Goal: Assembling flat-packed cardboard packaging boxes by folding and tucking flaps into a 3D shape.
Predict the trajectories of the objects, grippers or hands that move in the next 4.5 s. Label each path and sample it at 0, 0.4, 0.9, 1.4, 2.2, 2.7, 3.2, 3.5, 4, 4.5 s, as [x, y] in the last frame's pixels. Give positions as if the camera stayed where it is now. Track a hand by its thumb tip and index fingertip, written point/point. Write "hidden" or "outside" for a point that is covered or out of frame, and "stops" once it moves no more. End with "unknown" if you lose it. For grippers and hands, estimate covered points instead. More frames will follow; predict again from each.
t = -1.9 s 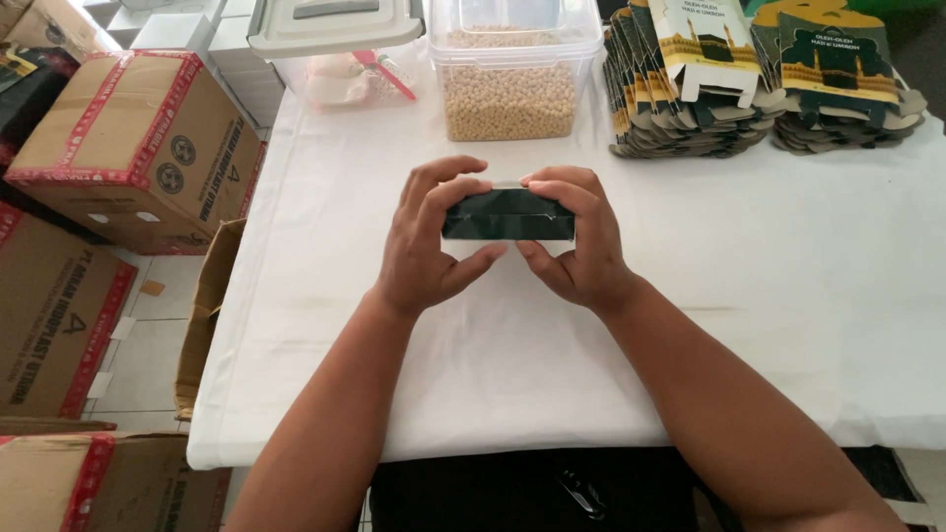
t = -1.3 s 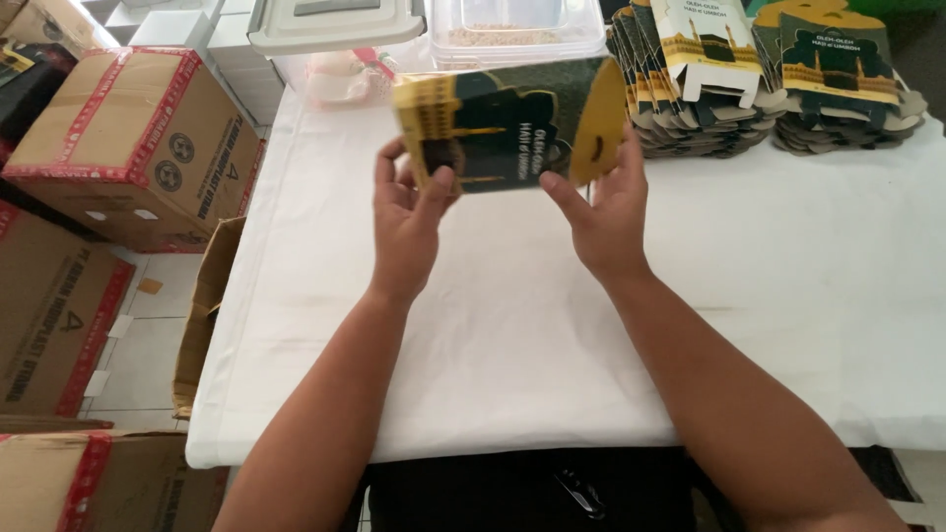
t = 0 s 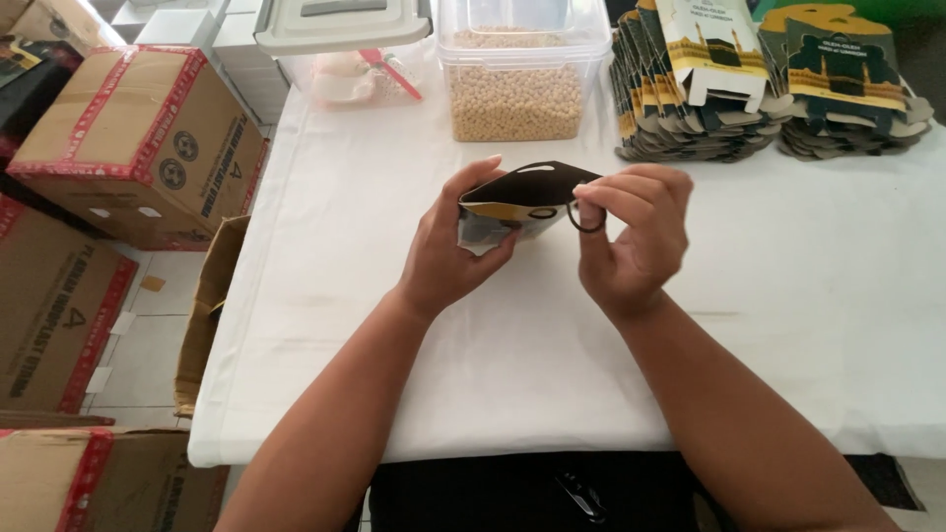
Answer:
green and gold cardboard gift box: [520, 204] [515, 206] [501, 205] [499, 198] [499, 209] [505, 208] [492, 202] [292, 165] [129, 237] hidden
left hand: [518, 235]/[488, 158] [527, 242]/[497, 162] [465, 202]/[450, 142] [453, 192]/[457, 156] [496, 211]/[462, 225] [467, 187]/[473, 147] [478, 243]/[456, 181] [269, 204]/[217, 169] [52, 264]/[48, 267] [257, 157]/[256, 139]
right hand: [575, 200]/[578, 190] [537, 243]/[540, 193] [545, 197]/[538, 184] [528, 205]/[552, 175] [482, 249]/[482, 178] [557, 182]/[544, 172] [564, 206]/[521, 171] [517, 219]/[497, 209] [507, 230]/[489, 230] [509, 232]/[490, 223]

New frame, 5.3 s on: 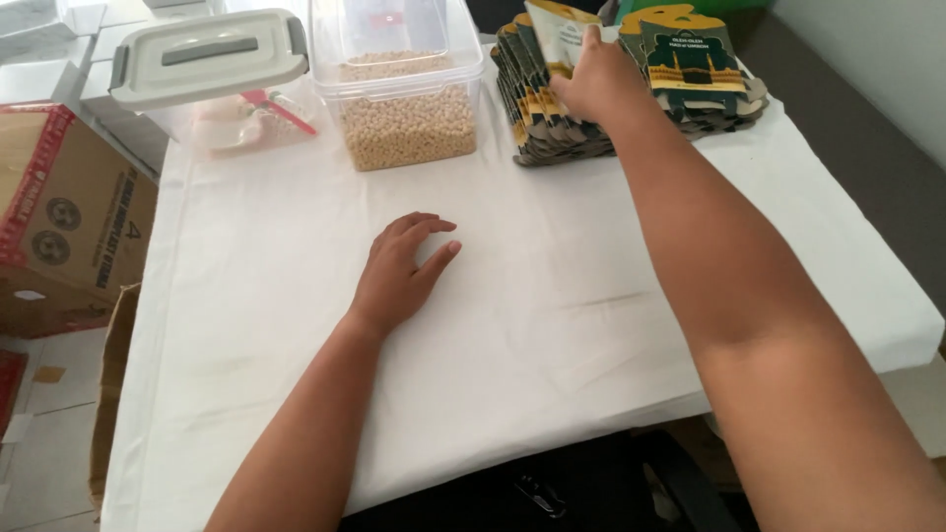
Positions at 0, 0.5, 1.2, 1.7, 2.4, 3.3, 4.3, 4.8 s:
white and gold cardboard gift box: [562, 37] [506, 101] [408, 216] [405, 190] [406, 201] [394, 221] [410, 207] [417, 203]
left hand: [453, 245]/[452, 230] [439, 232]/[443, 223] [374, 208]/[382, 192] [389, 207]/[374, 186] [445, 241]/[349, 157] [370, 230]/[369, 213] [421, 258]/[389, 206] [403, 274]/[356, 190]
right hand: [556, 77]/[590, 31] [629, 2]/outside [465, 159]/[452, 107] [447, 199]/[436, 162] [438, 228]/[478, 139] [475, 226]/[457, 188] [431, 253]/[431, 221] [423, 288]/[448, 211]

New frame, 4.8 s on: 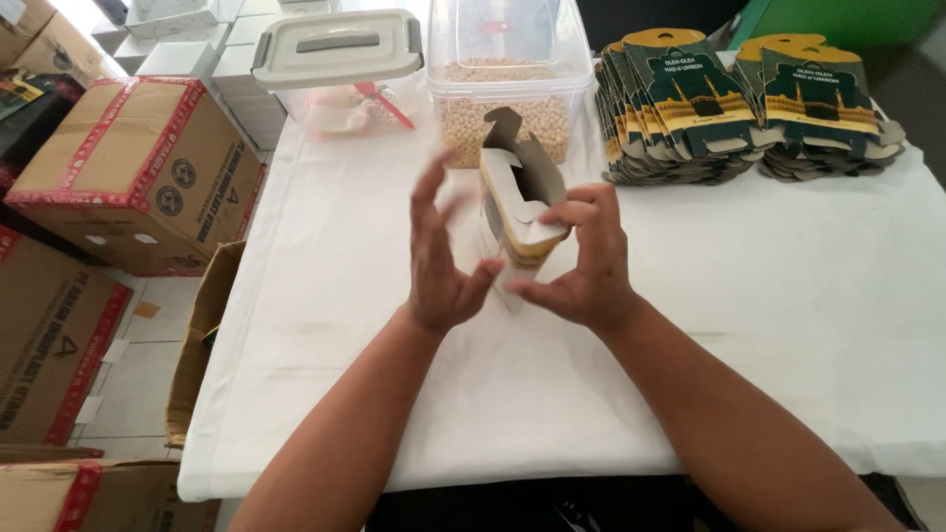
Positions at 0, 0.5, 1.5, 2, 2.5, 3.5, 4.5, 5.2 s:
white and gold cardboard gift box: [520, 204] [537, 200] [507, 196] [498, 202] [480, 210] [512, 197] [533, 218] [514, 218]
left hand: [497, 270]/[468, 183] [527, 243]/[518, 199] [516, 243]/[512, 228] [491, 246]/[504, 190] [483, 260]/[459, 196] [496, 216]/[479, 182] [521, 245]/[512, 222] [516, 238]/[515, 221]
right hand: [509, 287]/[544, 216] [574, 189]/[573, 162] [532, 241]/[528, 224] [520, 254]/[507, 232] [506, 271]/[496, 251] [585, 200]/[560, 186] [527, 219]/[541, 235] [538, 229]/[521, 202]

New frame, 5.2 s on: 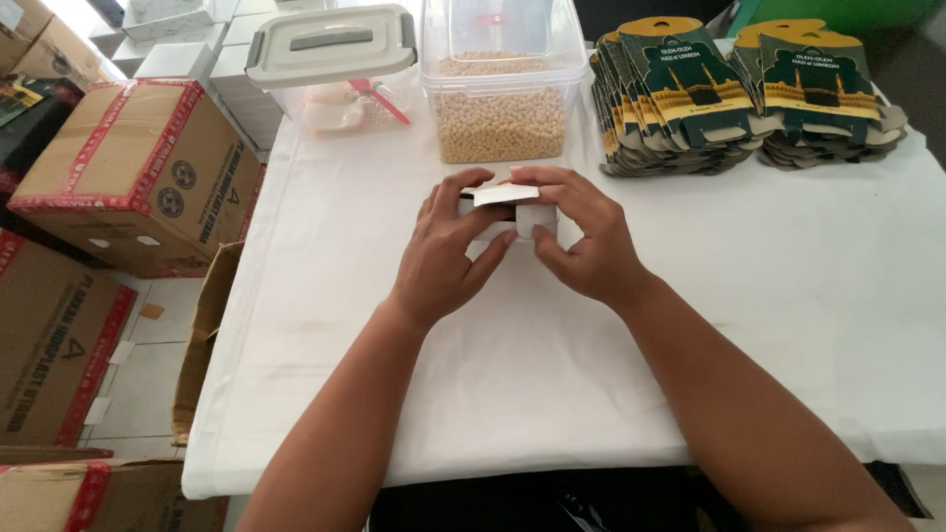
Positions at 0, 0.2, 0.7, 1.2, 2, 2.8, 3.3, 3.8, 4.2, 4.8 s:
white and gold cardboard gift box: [507, 213] [505, 215] [497, 212] [495, 192] [497, 195] [512, 210] [512, 197] [509, 222] [509, 222] [498, 142]
left hand: [511, 233]/[509, 215] [507, 234]/[510, 219] [515, 239]/[508, 222] [487, 212]/[469, 185] [527, 287]/[474, 165] [523, 264]/[497, 220] [532, 254]/[505, 192] [488, 244]/[477, 194] [510, 263]/[485, 199] [433, 183]/[431, 160]
right hand: [531, 224]/[514, 197] [523, 222]/[516, 203] [512, 223]/[511, 208] [528, 209]/[531, 172] [515, 293]/[517, 206] [518, 228]/[536, 153] [503, 263]/[555, 144] [523, 248]/[544, 158] [512, 247]/[536, 198] [543, 189]/[622, 115]

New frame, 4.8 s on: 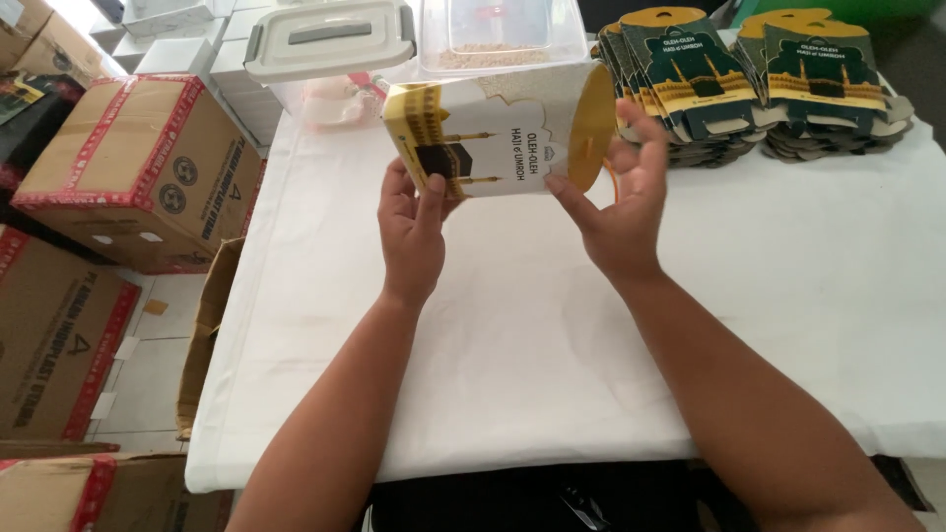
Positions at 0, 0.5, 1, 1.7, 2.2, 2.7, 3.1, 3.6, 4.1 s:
white and gold cardboard gift box: [498, 134] [502, 182] [492, 199] [527, 242] [493, 215] [485, 206] [487, 208] [490, 219] [491, 223]
left hand: [433, 176]/[431, 153] [504, 210]/[436, 145] [517, 234]/[424, 134] [543, 272]/[512, 170] [484, 247]/[448, 142] [443, 193]/[438, 145] [444, 190]/[440, 159] [494, 221]/[457, 215] [487, 228]/[460, 221]
right hand: [543, 182]/[623, 105] [559, 177]/[572, 139] [561, 177]/[546, 169] [533, 253]/[528, 235] [553, 200]/[549, 200] [532, 203]/[541, 172] [530, 209]/[562, 158] [512, 226]/[526, 199] [541, 198]/[544, 190]

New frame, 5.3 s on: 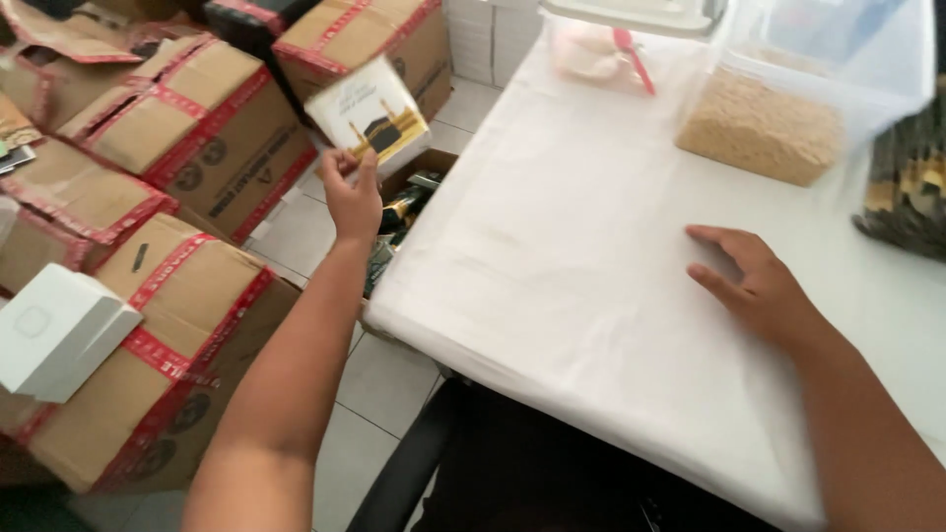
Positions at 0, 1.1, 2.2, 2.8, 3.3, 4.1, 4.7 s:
white and gold cardboard gift box: [368, 114] [480, 165] stops
green and gold cardboard gift box: outside outside [832, 136] [788, 167] [798, 168] [798, 210] [820, 201]
left hand: [369, 155]/[355, 168] [729, 217]/[722, 197] [661, 125]/[718, 177] [734, 184]/[735, 151] [771, 265]/[738, 132] [752, 218]/[765, 195] [770, 227]/[819, 195]
right hand: [696, 269]/[692, 231] [920, 168]/[928, 166] [912, 147]/[929, 157] [831, 205]/[817, 166] [800, 226]/[819, 161] [821, 238]/[821, 204] [765, 276]/[836, 237]

